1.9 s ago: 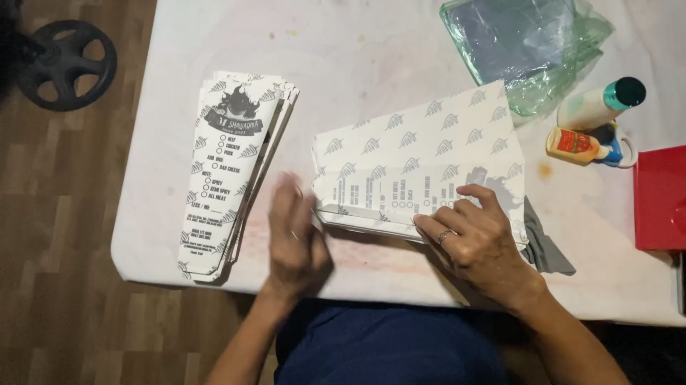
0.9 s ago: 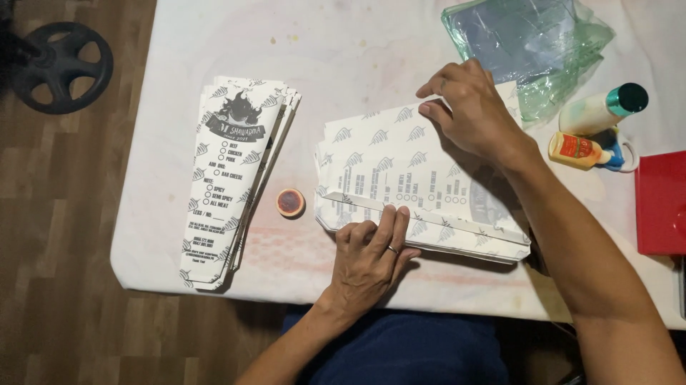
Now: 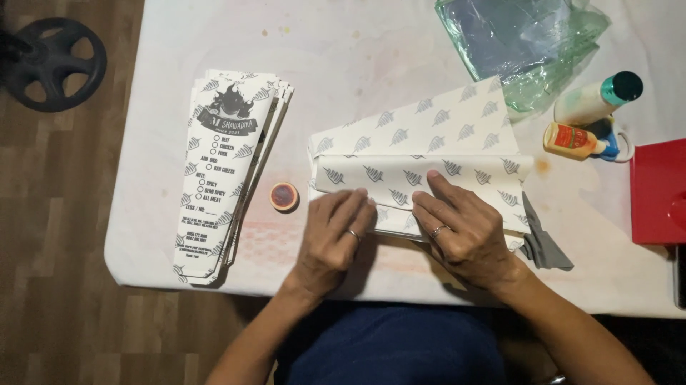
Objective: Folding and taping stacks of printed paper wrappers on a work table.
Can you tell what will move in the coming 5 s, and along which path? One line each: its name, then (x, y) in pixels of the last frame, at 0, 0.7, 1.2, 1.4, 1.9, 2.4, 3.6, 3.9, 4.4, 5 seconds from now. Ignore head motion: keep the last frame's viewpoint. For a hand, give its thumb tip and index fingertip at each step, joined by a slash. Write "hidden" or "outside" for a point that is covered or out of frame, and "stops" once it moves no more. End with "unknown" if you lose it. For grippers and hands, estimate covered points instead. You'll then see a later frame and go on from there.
left hand: (376, 217)/(374, 203) (365, 202)/(366, 199) (366, 203)/(370, 200) (374, 206)/(378, 203) (377, 212)/(399, 198) (421, 259)/(424, 203) (378, 239)/(413, 219) (375, 232)/(423, 206) (411, 241)/(419, 214) (408, 243)/(423, 209)
right hand: (413, 211)/(416, 210) (469, 223)/(466, 223) (468, 228)/(471, 227) (468, 227)/(473, 227) (492, 228)/(467, 220) (490, 241)/(464, 211) (307, 177)/(295, 164) (493, 189)/(481, 167) (317, 171)/(305, 168) (384, 177)/(374, 173)

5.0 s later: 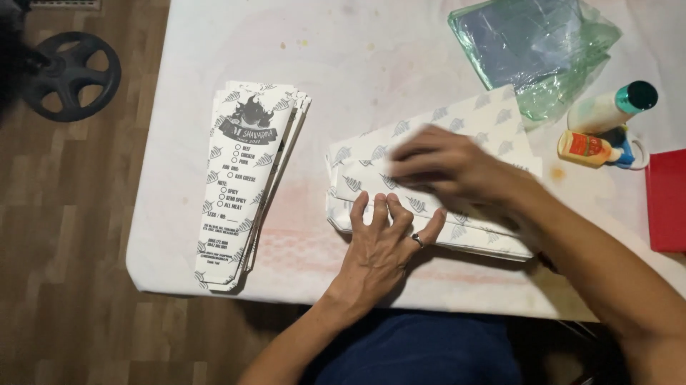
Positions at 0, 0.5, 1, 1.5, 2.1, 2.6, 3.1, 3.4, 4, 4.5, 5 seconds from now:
printed paper shawarma wrapper: (431, 205) (442, 205) (445, 205) (246, 156) (248, 167) (250, 167) (249, 175) stops
printed paper shawarma wrapper: (466, 120) (466, 120) (466, 120) (466, 120) (466, 120) (466, 120) (446, 171) stops
left hand: (425, 247)/(440, 213) (431, 246)/(440, 210) (407, 212)/(433, 198) (198, 195)/(206, 184) (261, 219)/(222, 204) (266, 218)/(223, 199) (394, 227)/(394, 213) (406, 225)/(407, 217) (413, 222)/(404, 215) (412, 224)/(401, 216) (410, 216)/(403, 215)
right hand: (403, 182)/(393, 178) (524, 176)/(521, 160) (558, 191)/(563, 172) (552, 189)/(561, 168) (467, 232)/(469, 220) (454, 235)/(457, 222) (455, 235)/(457, 227) (460, 232)/(458, 225) (462, 229)/(455, 224) (436, 224)/(435, 220) (421, 224)/(420, 223)

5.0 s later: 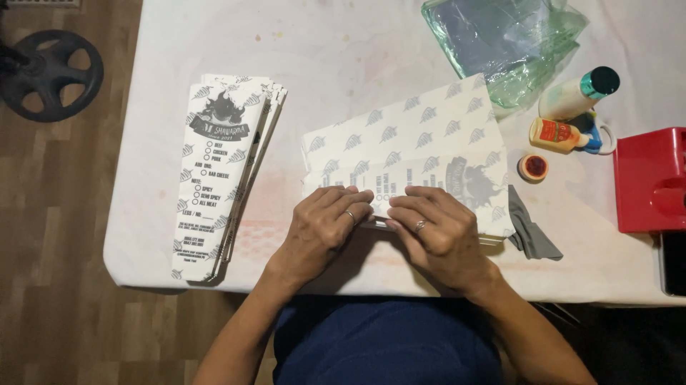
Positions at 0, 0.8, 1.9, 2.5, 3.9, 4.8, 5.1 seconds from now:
left hand: (376, 209)/(370, 208) (373, 215)/(368, 210) (373, 223)/(365, 212) (370, 205)/(369, 205) (369, 212)/(368, 207) (331, 205)/(316, 208) (332, 203)/(316, 209)
right hand: (387, 217)/(387, 215) (401, 223)/(402, 215) (402, 218)/(402, 216) (393, 209)/(395, 209) (383, 214)/(390, 214) (388, 213)/(389, 208) (387, 213)/(387, 205)

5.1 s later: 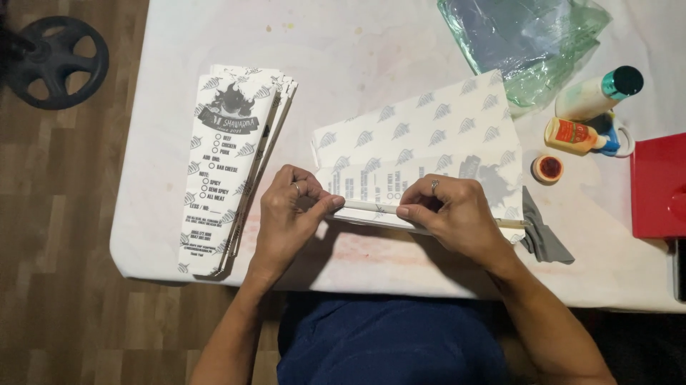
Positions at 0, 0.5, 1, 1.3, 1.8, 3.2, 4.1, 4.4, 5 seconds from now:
left hand: (345, 198)/(328, 204) (339, 197)/(325, 202) (349, 205)/(354, 203) (348, 204)/(352, 203) (335, 204)/(331, 204) (339, 196)/(322, 198) (395, 260)/(399, 212) (394, 274)/(415, 216) (399, 266)/(418, 212)
right hand: (400, 210)/(400, 202) (397, 212)/(400, 211) (399, 209)/(404, 212) (399, 209)/(406, 212) (399, 217)/(403, 219) (410, 211)/(410, 205) (437, 214)/(437, 206) (446, 216)/(451, 211) (472, 219)/(481, 216)

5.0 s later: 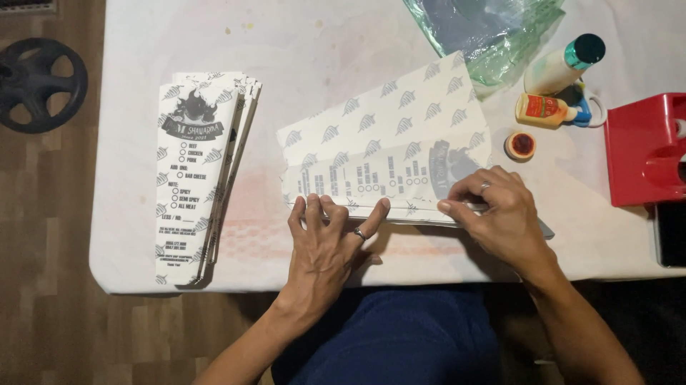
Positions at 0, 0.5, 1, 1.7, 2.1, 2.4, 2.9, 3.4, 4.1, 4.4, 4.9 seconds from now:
small round orange jar: (520, 147) (520, 147) (511, 147) hidden hidden hidden (340, 196) (388, 210) (311, 188) (272, 189) (267, 190)
left hand: (376, 258)/(386, 203) (380, 254)/(385, 203) (374, 243)/(385, 202) (362, 230)/(382, 203) (334, 230)/(380, 203) (379, 238)/(380, 201) (354, 222)/(348, 191) (395, 216)/(385, 208) (316, 199)/(310, 187) (276, 196)/(264, 179) (367, 233)/(375, 216)
right hand: (442, 205)/(450, 201) (516, 166)/(533, 158) (498, 154)/(508, 145) (457, 230)/(457, 215) (397, 228)/(394, 211) (466, 216)/(471, 206) (327, 210)/(334, 161) (397, 219)/(398, 217) (394, 220)/(393, 214) (396, 207)/(392, 206) (389, 203)/(393, 203)

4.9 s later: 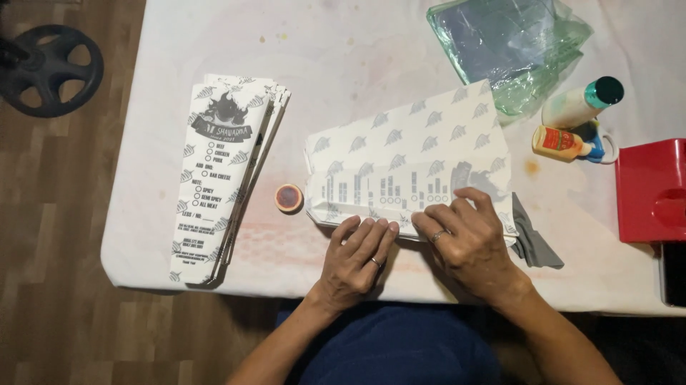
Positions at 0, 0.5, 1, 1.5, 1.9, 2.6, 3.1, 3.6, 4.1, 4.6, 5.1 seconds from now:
small round orange jar: (288, 198) (288, 198) (288, 198) (288, 198) (288, 198) (288, 198) (288, 198) (288, 198) (288, 198) (261, 190) hidden
printed paper shawarma wrapper: (412, 164) (411, 170) (402, 175) (410, 188) (414, 190) (419, 193) (419, 197) (417, 196) (417, 193) (411, 191) (415, 199)
left hand: (388, 246)/(399, 230) (416, 240)/(404, 202) (414, 237)/(400, 200) (393, 222)/(389, 208) (360, 192)/(364, 189) (364, 192)/(373, 187) (368, 189)/(375, 194) (378, 201)/(379, 204) (423, 260)/(422, 199) (410, 237)/(406, 224) (413, 244)/(410, 221)
right hand: (415, 218)/(418, 219) (423, 129)/(429, 126) (419, 131)/(420, 131) (405, 200)/(405, 200) (410, 204)/(409, 204) (461, 212)/(462, 210) (484, 229)/(483, 223) (479, 237)/(470, 219) (462, 236)/(475, 224) (274, 206)/(266, 200) (371, 175)/(361, 167)

